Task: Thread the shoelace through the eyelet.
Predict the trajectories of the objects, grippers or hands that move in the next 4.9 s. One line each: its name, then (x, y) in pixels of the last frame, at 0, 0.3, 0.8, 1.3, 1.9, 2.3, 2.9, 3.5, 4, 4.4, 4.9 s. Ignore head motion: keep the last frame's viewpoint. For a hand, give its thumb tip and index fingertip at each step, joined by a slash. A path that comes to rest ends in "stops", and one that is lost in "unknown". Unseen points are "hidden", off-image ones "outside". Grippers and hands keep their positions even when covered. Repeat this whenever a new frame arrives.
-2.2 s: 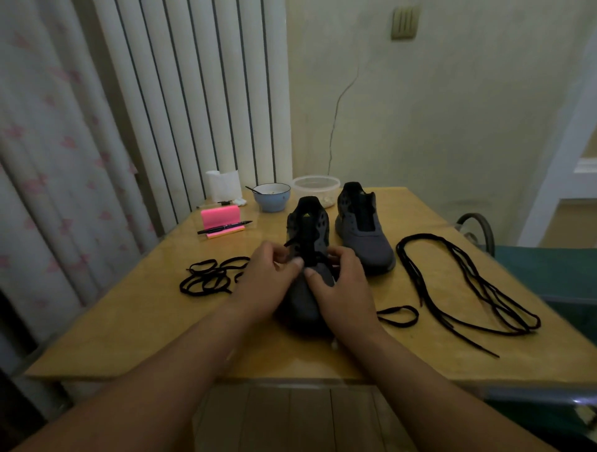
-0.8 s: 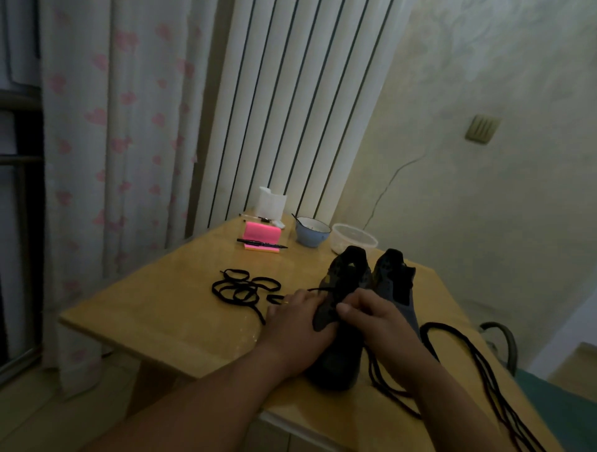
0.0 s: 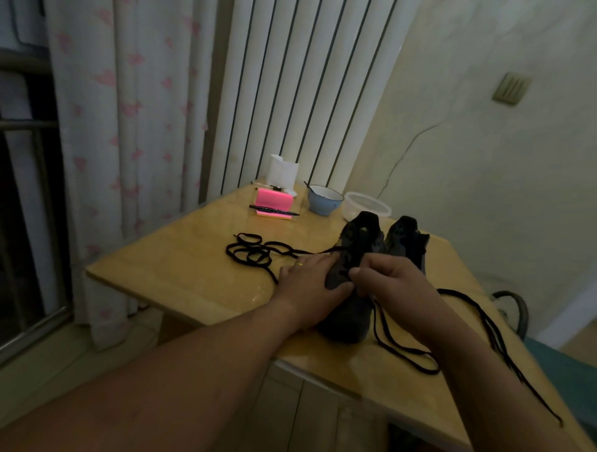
dark gray sneaker: (350, 277) (349, 278) (351, 265) (350, 285) (352, 278) (350, 292) (351, 286) (355, 277) (358, 282) (357, 288) (359, 275)
flat black shoelace: (390, 341) (385, 334) (401, 349) (378, 335) (400, 351) (373, 355) (323, 281) (396, 342) (404, 345) (395, 337) (412, 324)
left hand: (350, 281)/(339, 255) (351, 280)/(342, 256) (344, 285)/(338, 256) (353, 283)/(345, 265) (354, 282)/(339, 255) (344, 284)/(344, 264) (339, 278)/(329, 284) (283, 261)/(273, 279) (370, 282)/(376, 258) (368, 280)/(374, 279) (396, 228)/(394, 228)
right hand: (349, 264)/(357, 286) (348, 242)/(362, 256) (329, 297)/(339, 310) (344, 258)/(357, 268) (360, 296)/(377, 309) (343, 258)/(353, 269) (294, 224)/(303, 244) (368, 280)/(381, 292) (388, 247)/(380, 244) (427, 269)/(423, 263) (398, 273)/(401, 279)

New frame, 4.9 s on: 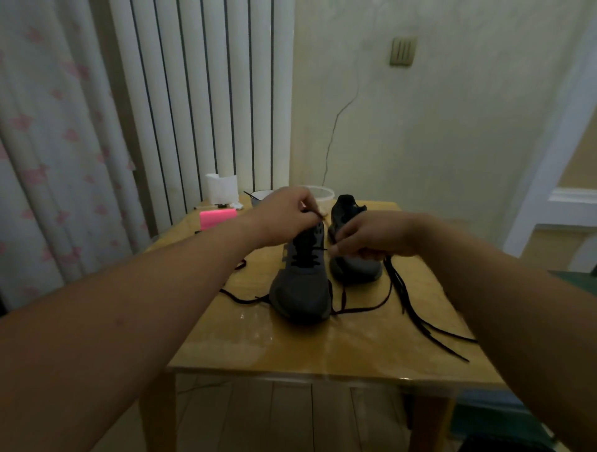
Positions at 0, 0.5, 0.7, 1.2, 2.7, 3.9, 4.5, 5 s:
flat black shoelace: (359, 294) (338, 182) (328, 138) (288, 195) (314, 257) (329, 282) (341, 297) (333, 285)
left hand: (319, 213)/(319, 213) (329, 160)/(338, 176) (309, 150)/(311, 157) (273, 177)/(271, 177) (311, 276)/(293, 245) stops
right hand: (334, 253)/(341, 256) (326, 169)/(325, 173) (344, 148)/(341, 152) (323, 237)/(322, 235) (322, 261)/(330, 275) (346, 278)/(354, 286) (365, 291)/(379, 305) (339, 241)/(336, 253)

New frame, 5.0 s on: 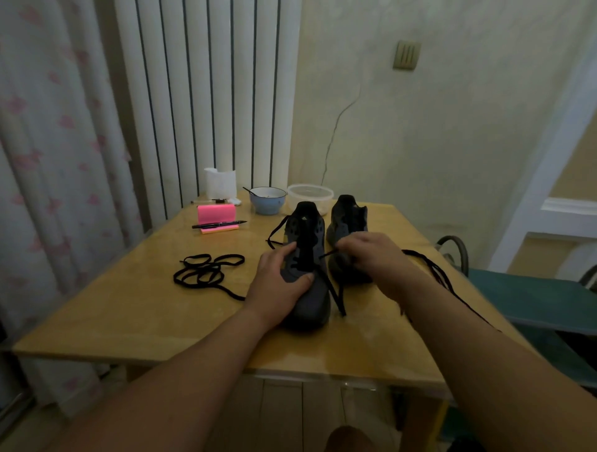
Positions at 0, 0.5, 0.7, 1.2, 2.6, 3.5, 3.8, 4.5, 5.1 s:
flat black shoelace: (334, 284) (346, 302) (352, 279) (347, 305) (307, 250) (380, 314) (306, 254) (291, 246) (274, 242)
left hand: (310, 273)/(293, 241) (310, 273)/(294, 240) (310, 273)/(293, 240) (290, 254)/(292, 256) (301, 252)/(303, 251) (298, 257)/(300, 253) (296, 264)/(296, 258) (289, 232)/(290, 242) (264, 224)/(272, 236)
right hand: (341, 240)/(338, 252) (314, 257)/(326, 272) (357, 222)/(352, 231) (313, 246)/(324, 254) (290, 275)/(310, 264) (276, 291)/(317, 252) (283, 293)/(315, 258) (284, 295)/(318, 258) (282, 291)/(324, 252)

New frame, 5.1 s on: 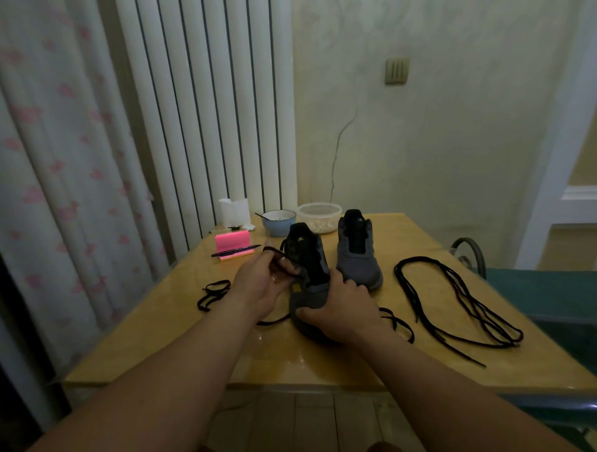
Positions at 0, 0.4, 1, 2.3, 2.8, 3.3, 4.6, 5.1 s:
flat black shoelace: (285, 263) (282, 290) (282, 292) (379, 316) (336, 243) (370, 260) stops
left hand: (274, 247)/(282, 257) (275, 287)/(278, 289) (293, 257)/(294, 266) (305, 268)/(301, 278) (311, 255)/(311, 252) (330, 276)/(327, 275) (329, 285)/(323, 288) (326, 276)/(326, 275)
right hand: (296, 308)/(334, 268) (296, 308)/(334, 268) (297, 308)/(336, 267) (335, 275)/(345, 286) (348, 232)/(345, 222) (316, 297)/(330, 306) (322, 282)/(328, 298) (321, 284)/(329, 296)

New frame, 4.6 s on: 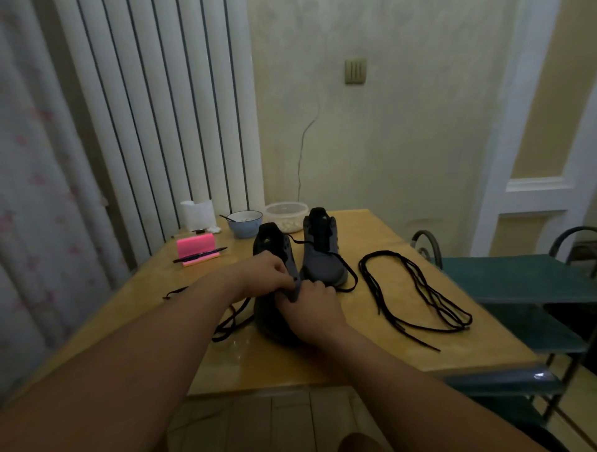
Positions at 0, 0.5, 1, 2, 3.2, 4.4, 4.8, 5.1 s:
flat black shoelace: (336, 259) (336, 260) (339, 260) (311, 259) (320, 303) (339, 319) (332, 266) (325, 314)
left hand: (293, 285)/(288, 289) (290, 276)/(290, 275) (302, 271)/(293, 282) (285, 289)/(255, 278) (284, 288)/(261, 278) stops
right hand: (285, 283)/(294, 297) (285, 285)/(295, 296) (281, 291)/(296, 301) (314, 268)/(323, 277) (300, 273)/(320, 283) (317, 278)/(330, 276) (266, 281)/(274, 285) (287, 261)/(295, 269)

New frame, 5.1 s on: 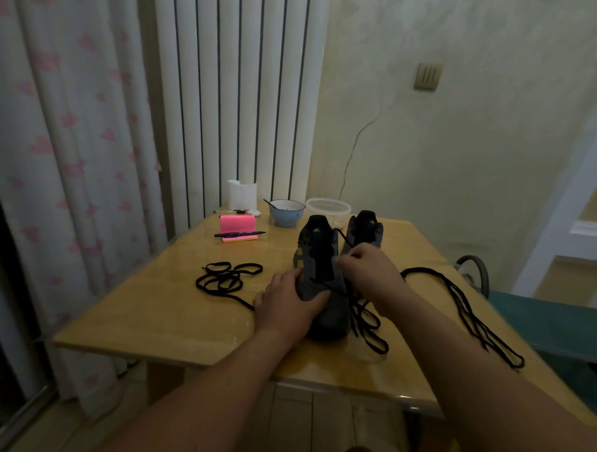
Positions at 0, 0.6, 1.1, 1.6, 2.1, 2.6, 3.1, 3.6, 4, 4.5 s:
flat black shoelace: (364, 319) (364, 322) (364, 326) (363, 335) (363, 328) (354, 341) (354, 332) (364, 336) (381, 318) (229, 245)
left hand: (326, 287)/(302, 267) (327, 287)/(302, 267) (326, 287)/(302, 266) (323, 291)/(303, 268) (326, 287)/(303, 269) (325, 289)/(302, 268) (325, 285)/(303, 268) (316, 276)/(296, 262) (264, 258)/(255, 244) (200, 248)/(210, 248)
right hand: (334, 257)/(340, 267) (343, 237)/(347, 248) (322, 265)/(326, 277) (310, 283)/(323, 288) (308, 249)/(308, 260) (307, 280)/(322, 286) (286, 252)/(289, 264) (349, 319)/(358, 302) (368, 272)/(369, 276) (223, 217)/(217, 215)

